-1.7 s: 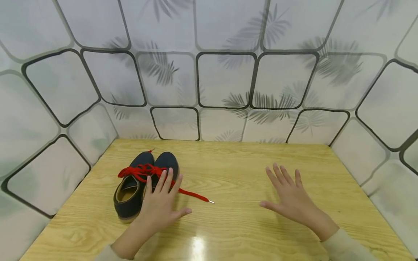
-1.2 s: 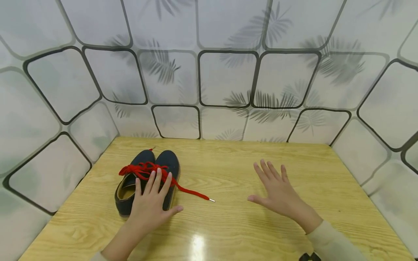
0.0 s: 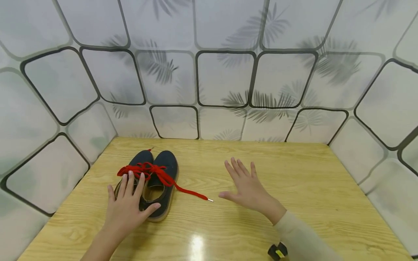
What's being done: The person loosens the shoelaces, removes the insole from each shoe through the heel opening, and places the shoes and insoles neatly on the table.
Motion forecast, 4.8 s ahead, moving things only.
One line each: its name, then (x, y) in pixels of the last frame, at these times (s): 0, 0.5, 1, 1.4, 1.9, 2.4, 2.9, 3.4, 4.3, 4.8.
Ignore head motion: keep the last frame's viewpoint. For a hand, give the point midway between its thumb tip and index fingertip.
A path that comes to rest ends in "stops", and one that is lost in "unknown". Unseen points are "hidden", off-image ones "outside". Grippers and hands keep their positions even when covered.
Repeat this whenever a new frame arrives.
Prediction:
left hand: (152, 189) (149, 189) (145, 190) (146, 191) (151, 193) (151, 196) (158, 195) (161, 195) (160, 202) (161, 202)

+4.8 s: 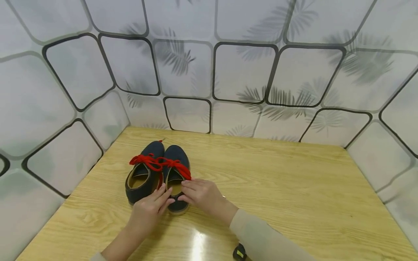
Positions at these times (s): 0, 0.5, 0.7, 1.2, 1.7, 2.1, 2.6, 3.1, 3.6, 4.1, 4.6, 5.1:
navy shoe with red laces: (176, 179) (175, 179) (175, 179) (176, 179) (186, 184) (190, 185) (192, 186) (194, 185) (200, 187) (206, 189) (211, 191) (211, 191)
red shoelace: (176, 165) (175, 165) (174, 165) (174, 164) (183, 171) (186, 173) (195, 173) (191, 173) (199, 175) (206, 178) (213, 181) (210, 183)
left hand: (173, 195) (172, 196) (171, 195) (173, 195) (191, 202) (200, 202) (191, 185) (188, 178) (195, 183) (202, 187) (211, 190) (191, 187)
right hand: (180, 193) (179, 195) (177, 194) (182, 193) (201, 197) (205, 201) (206, 203) (208, 204) (218, 205) (228, 201) (237, 197) (237, 198)

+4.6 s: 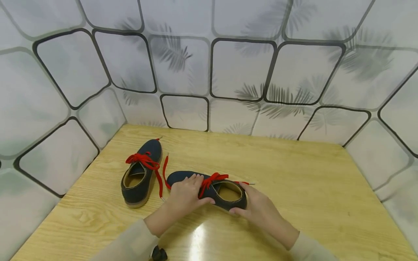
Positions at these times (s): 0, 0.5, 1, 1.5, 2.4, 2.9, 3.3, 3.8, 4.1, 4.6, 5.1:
navy shoe with red laces: (208, 190) (208, 190) (209, 189) (211, 190) (227, 192) (230, 195) (233, 198) (238, 201) stops
red shoelace: (210, 180) (207, 182) (207, 182) (209, 182) (227, 184) (231, 188) (235, 192) (239, 194) stops
left hand: (208, 189) (188, 186) (186, 187) (187, 186) (203, 189) (206, 192) (208, 196) (211, 198) stops
right hand: (235, 197) (234, 197) (234, 197) (236, 195) (256, 197) (260, 201) (264, 205) (270, 209) (272, 209) stops

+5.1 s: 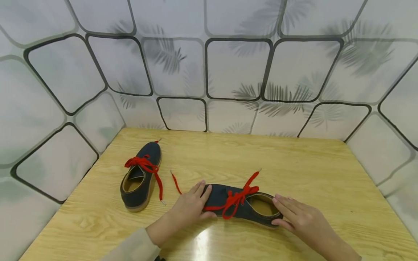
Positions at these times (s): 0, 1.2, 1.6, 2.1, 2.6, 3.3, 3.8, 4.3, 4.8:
red shoelace: (240, 196) (240, 198) (240, 198) (240, 198) (240, 201) (241, 199) (242, 196) (247, 192) (251, 189)
right hand: (273, 210) (271, 192) (260, 185) (249, 190) (244, 192) (249, 184) (250, 180) (256, 174) (264, 167)

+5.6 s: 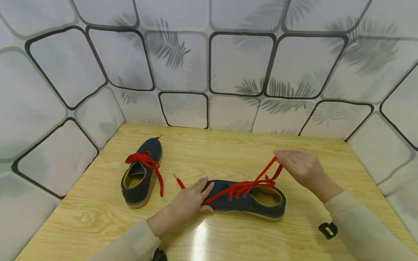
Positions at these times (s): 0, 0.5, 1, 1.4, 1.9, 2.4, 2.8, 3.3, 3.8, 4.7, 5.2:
red shoelace: (254, 183) (254, 184) (257, 182) (259, 180) (261, 178) (261, 181) (262, 181) (260, 181) (259, 182) (245, 185) (241, 182)
right hand: (275, 156) (275, 155) (287, 148) (299, 143) (322, 134) (345, 128) (324, 139) (302, 158) (288, 153) (251, 188) (243, 178)

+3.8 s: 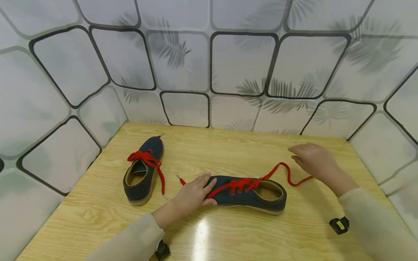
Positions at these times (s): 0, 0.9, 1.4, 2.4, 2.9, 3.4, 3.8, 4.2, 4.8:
red shoelace: (259, 181) (245, 184) (241, 181) (242, 186) (243, 188) (245, 185) (242, 185) (242, 184) (246, 182)
right hand: (289, 153) (251, 187) (243, 177) (245, 185) (246, 189) (253, 184) (242, 181) (246, 175) (246, 170)

